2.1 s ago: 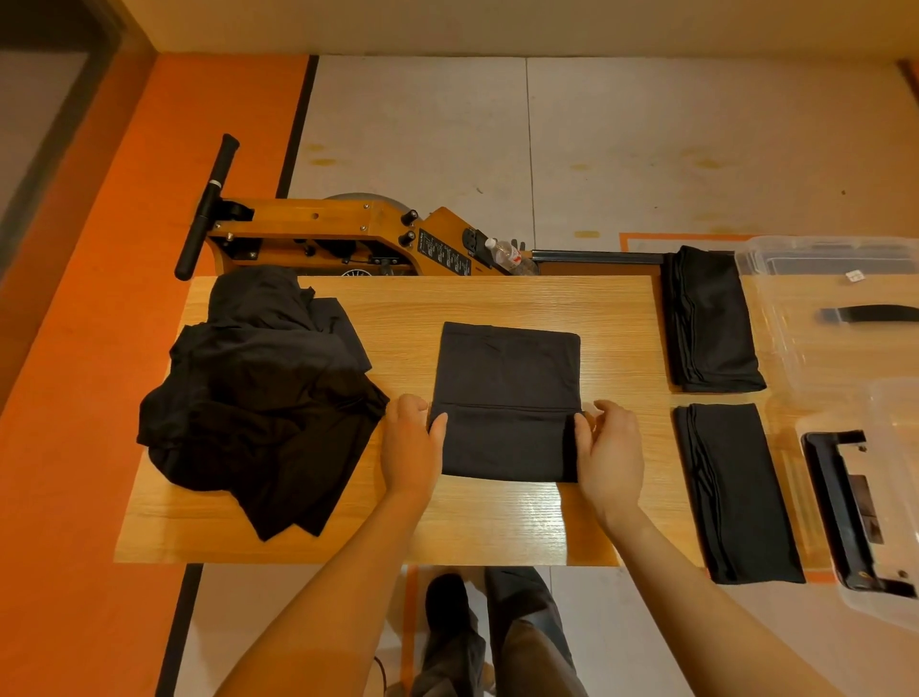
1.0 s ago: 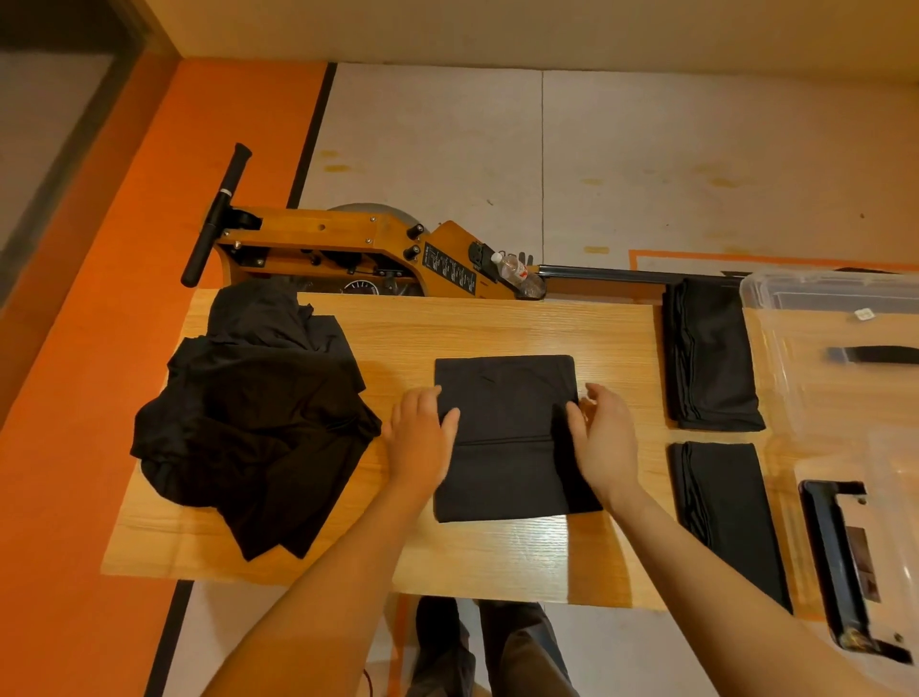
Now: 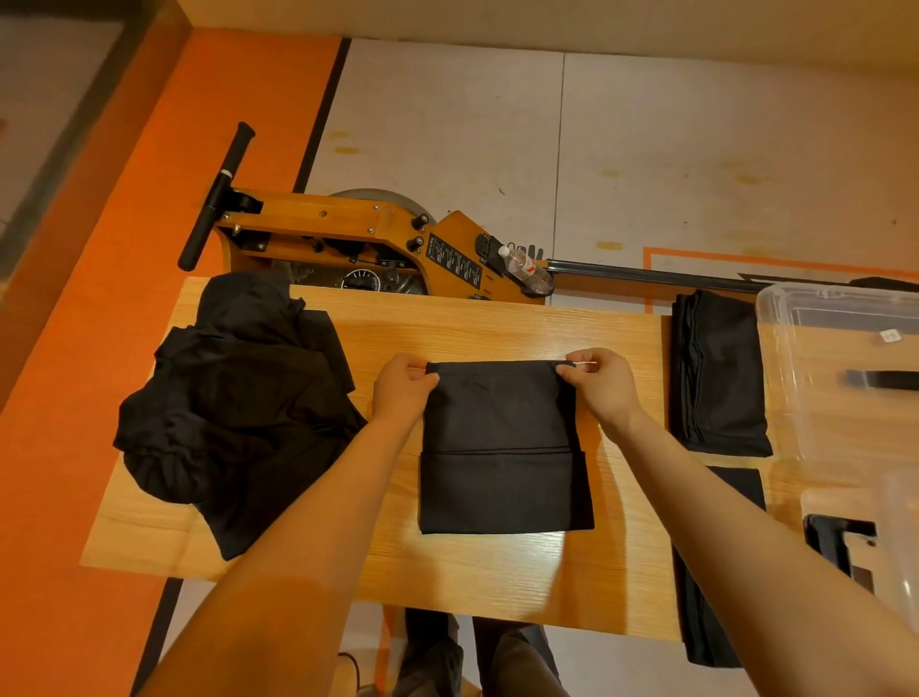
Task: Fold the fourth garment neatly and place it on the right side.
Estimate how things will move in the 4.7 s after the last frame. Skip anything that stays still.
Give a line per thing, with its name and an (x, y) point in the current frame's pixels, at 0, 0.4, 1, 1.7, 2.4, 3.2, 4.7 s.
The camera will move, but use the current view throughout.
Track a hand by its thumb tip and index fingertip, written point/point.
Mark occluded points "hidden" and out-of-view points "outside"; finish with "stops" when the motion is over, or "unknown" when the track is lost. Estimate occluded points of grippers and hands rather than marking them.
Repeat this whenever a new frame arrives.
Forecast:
black garment: (504, 450) (504, 458) (504, 493) (500, 490) (494, 490) (505, 492) (519, 508)
left hand: (434, 374)/(427, 362) (434, 398)/(428, 409) (433, 503)/(433, 497) (457, 469)/(454, 430) (470, 518)/(460, 460) (455, 475)/(441, 445) (458, 510)/(457, 472)
right hand: (558, 367)/(564, 361) (570, 403)/(566, 399) (579, 491)/(578, 485) (548, 481)/(567, 443) (509, 507)/(529, 455) (554, 481)/(562, 464) (575, 514)/(566, 485)

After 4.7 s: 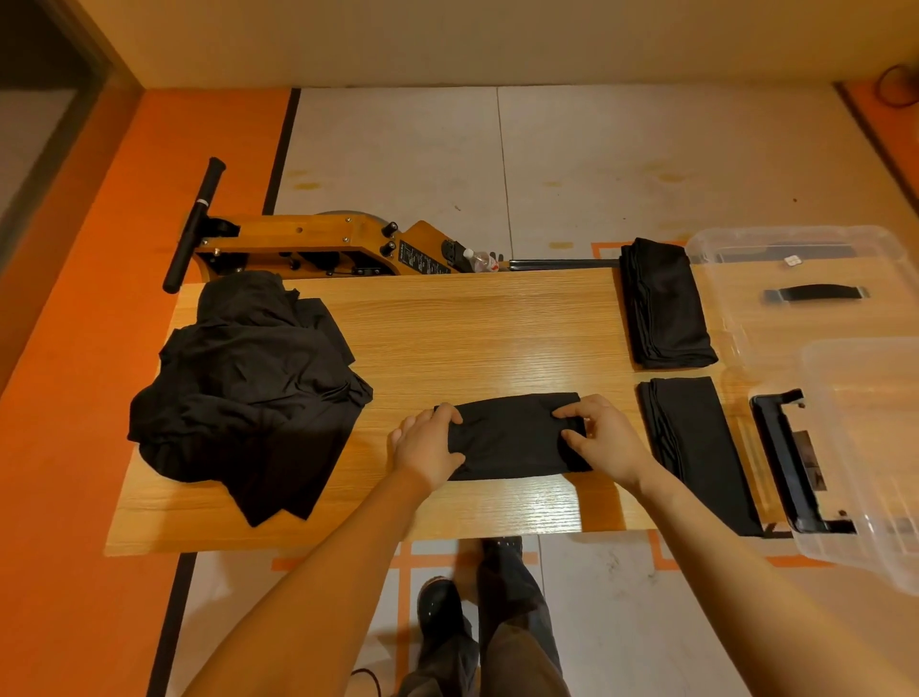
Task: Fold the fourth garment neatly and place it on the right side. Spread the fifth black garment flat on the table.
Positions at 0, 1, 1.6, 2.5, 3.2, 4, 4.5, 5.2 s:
black garment: (517, 437) (720, 414) (784, 456) (774, 447) (747, 423) (747, 423) (747, 423) hidden
left hand: (463, 449)/(458, 417) (613, 387)/(646, 340) (676, 400)/(737, 381) (679, 401)/(720, 374) (690, 415)/(707, 387) (550, 291)/(556, 256) (339, 355)/(317, 326) (180, 442)/(156, 416)
right hand: (566, 432)/(554, 410) (689, 469)/(711, 437) (710, 516)/(753, 505) (707, 516)/(753, 510) (719, 511)/(761, 520) (619, 341)/(650, 314) (440, 336)/(444, 304) (290, 404)/(294, 365)

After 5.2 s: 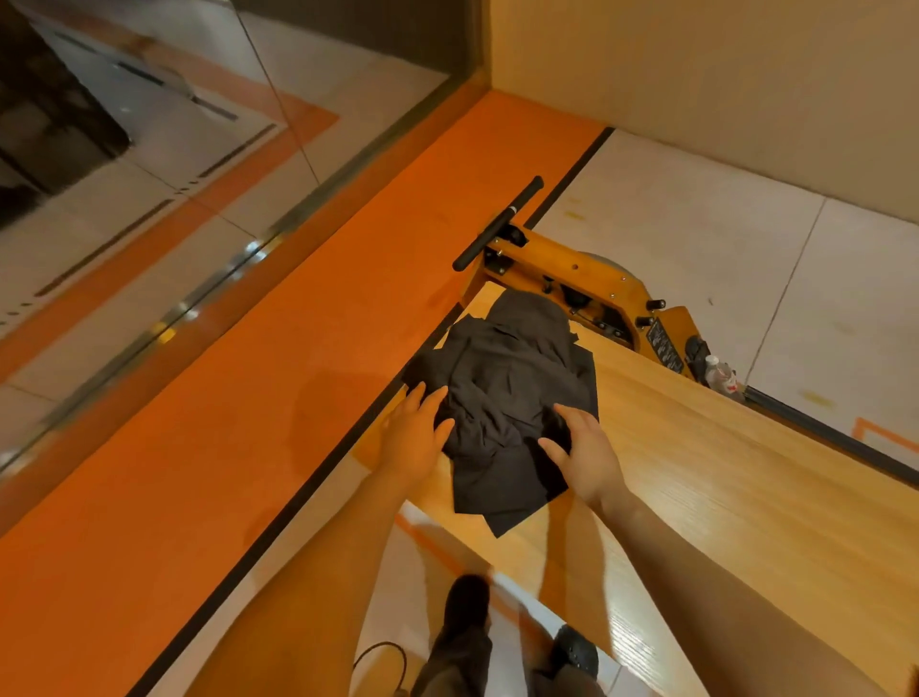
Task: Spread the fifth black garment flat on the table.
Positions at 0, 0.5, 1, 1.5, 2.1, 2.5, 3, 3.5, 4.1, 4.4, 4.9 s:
left hand: (449, 415)/(440, 383) (468, 465)/(456, 451) (452, 459)/(445, 461) (418, 422)/(414, 420) (500, 432)/(491, 407) (483, 426)/(478, 410) (429, 402)/(424, 393) (498, 416)/(493, 399) (483, 414)/(479, 409) (465, 407)/(461, 400) (463, 404)/(462, 396)
right hand: (540, 438)/(555, 405) (539, 472)/(547, 445) (553, 460)/(552, 447) (535, 430)/(534, 436) (509, 423)/(502, 425) (508, 441)/(506, 441) (511, 421)/(510, 427) (510, 414)/(498, 413) (530, 438)/(518, 429) (538, 429)/(527, 423) (527, 411)/(527, 408)

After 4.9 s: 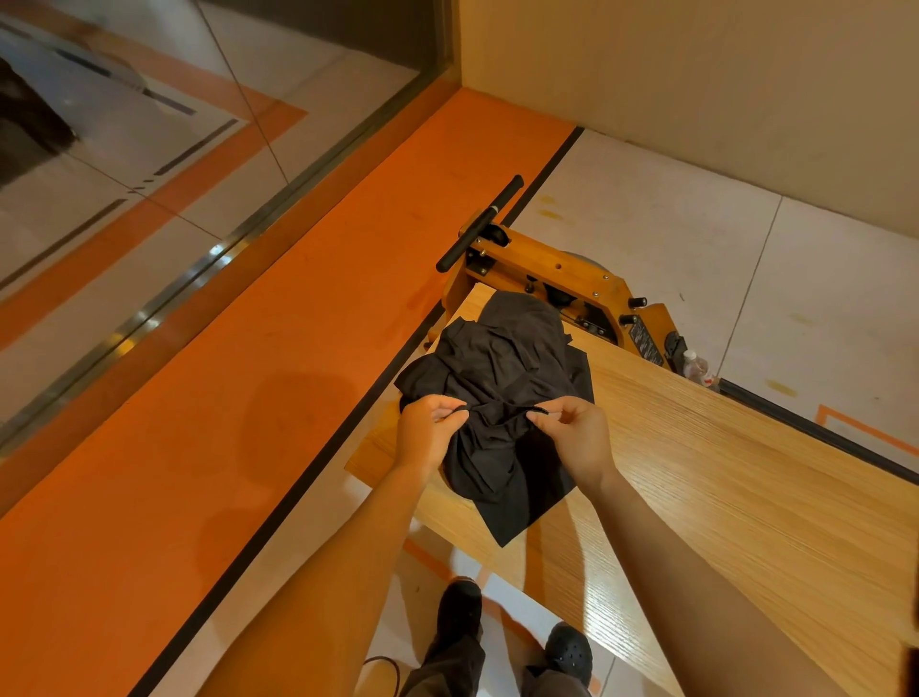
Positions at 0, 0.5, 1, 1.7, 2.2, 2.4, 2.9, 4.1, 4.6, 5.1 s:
black sleeveless shirt: (495, 402) (531, 400) (624, 330) (875, 271) outside outside (857, 436) (750, 599) (761, 573) (766, 521)
left hand: (464, 412)/(461, 403) (464, 296)/(466, 296) (518, 154)/(516, 153) (765, 3)/(750, 12) outside (769, 146)/(747, 151) (655, 317)/(646, 318) (556, 551)/(560, 548) (600, 453)/(599, 449) (655, 366)/(649, 370)
right hand: (530, 416)/(530, 413) (642, 302)/(631, 302) outside/(884, 186) outside outside outside outside outside outside outside

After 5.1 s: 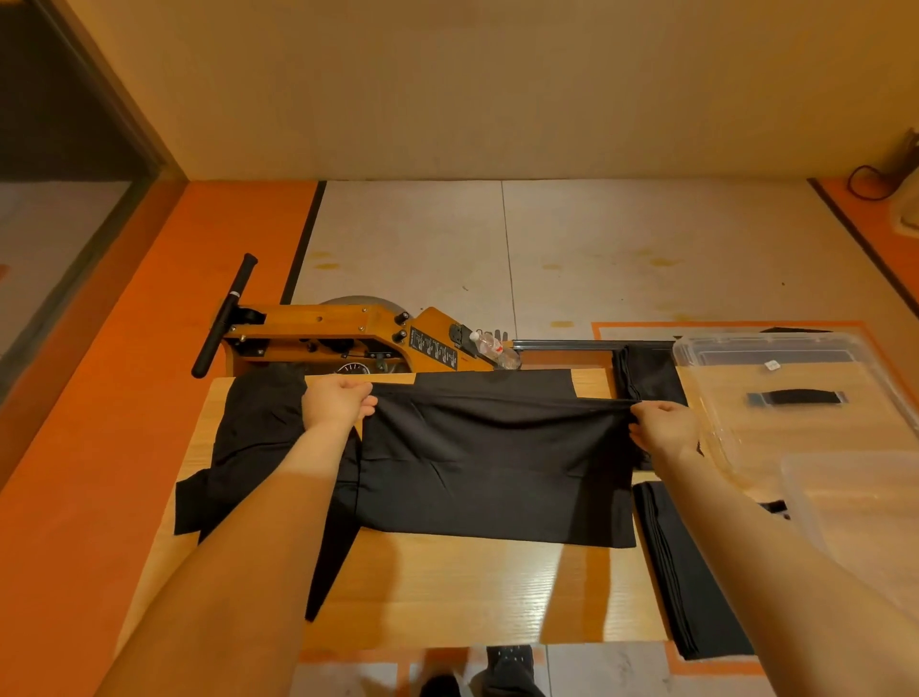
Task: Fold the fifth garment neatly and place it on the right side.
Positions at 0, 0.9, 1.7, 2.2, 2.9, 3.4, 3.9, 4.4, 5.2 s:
black sleeveless shirt: (495, 460) (491, 445) (493, 506) (496, 532) (496, 528) (498, 527) (496, 512) (496, 489) (493, 483)
left hand: (366, 385)/(366, 389) (456, 494)/(425, 443) (457, 590)/(420, 527) (459, 616)/(420, 560) (375, 468)/(368, 451) (367, 466)/(366, 468) (367, 426)/(359, 416) (370, 390)/(362, 383) (443, 473)/(432, 438)
right hand: (637, 407)/(634, 405) (509, 499)/(558, 459) (516, 588)/(567, 534) (521, 632)/(574, 574) (594, 472)/(602, 458) (601, 468)/(606, 465) (614, 426)/(613, 421) (611, 393)/(611, 388) (506, 489)/(521, 452)

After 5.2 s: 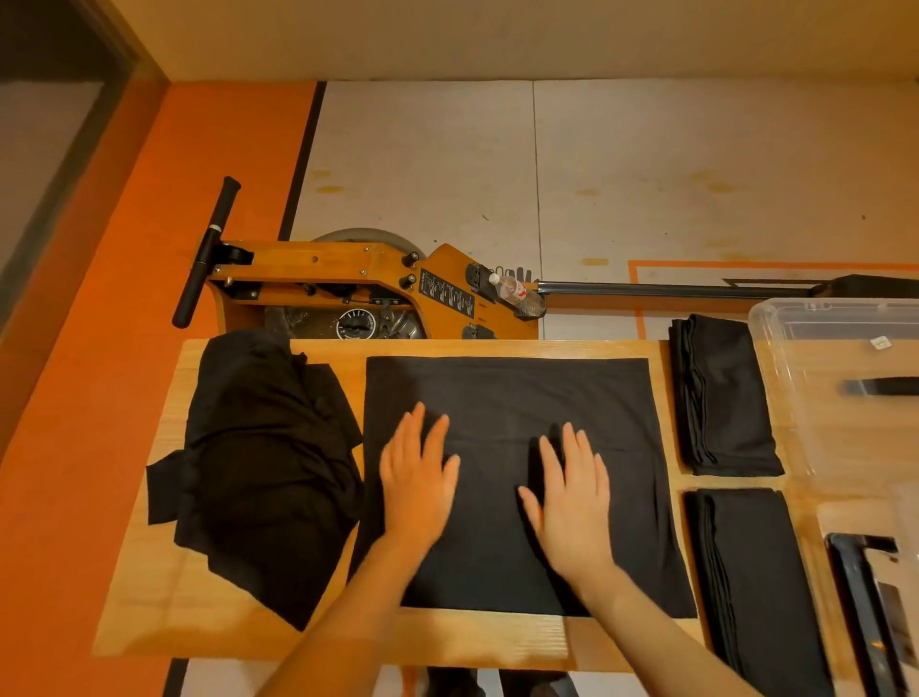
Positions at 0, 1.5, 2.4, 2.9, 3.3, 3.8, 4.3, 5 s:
black sleeveless shirt: (513, 479) (512, 491) (514, 492) (512, 488) (515, 463) (513, 437) (515, 439) (521, 436)
left hand: (453, 465)/(441, 423) (391, 617)/(371, 564) (353, 603)/(358, 587) (342, 579)/(351, 564) (345, 490)/(352, 480) (373, 430)/(374, 425) (479, 449)/(481, 445) (540, 491)/(540, 476)
right hand: (528, 487)/(548, 443) (629, 616)/(659, 571) (686, 624)/(677, 604) (678, 606)/(673, 591) (691, 521)/(683, 515) (662, 444)/(666, 427) (603, 463)/(612, 453) (558, 491)/(556, 476)

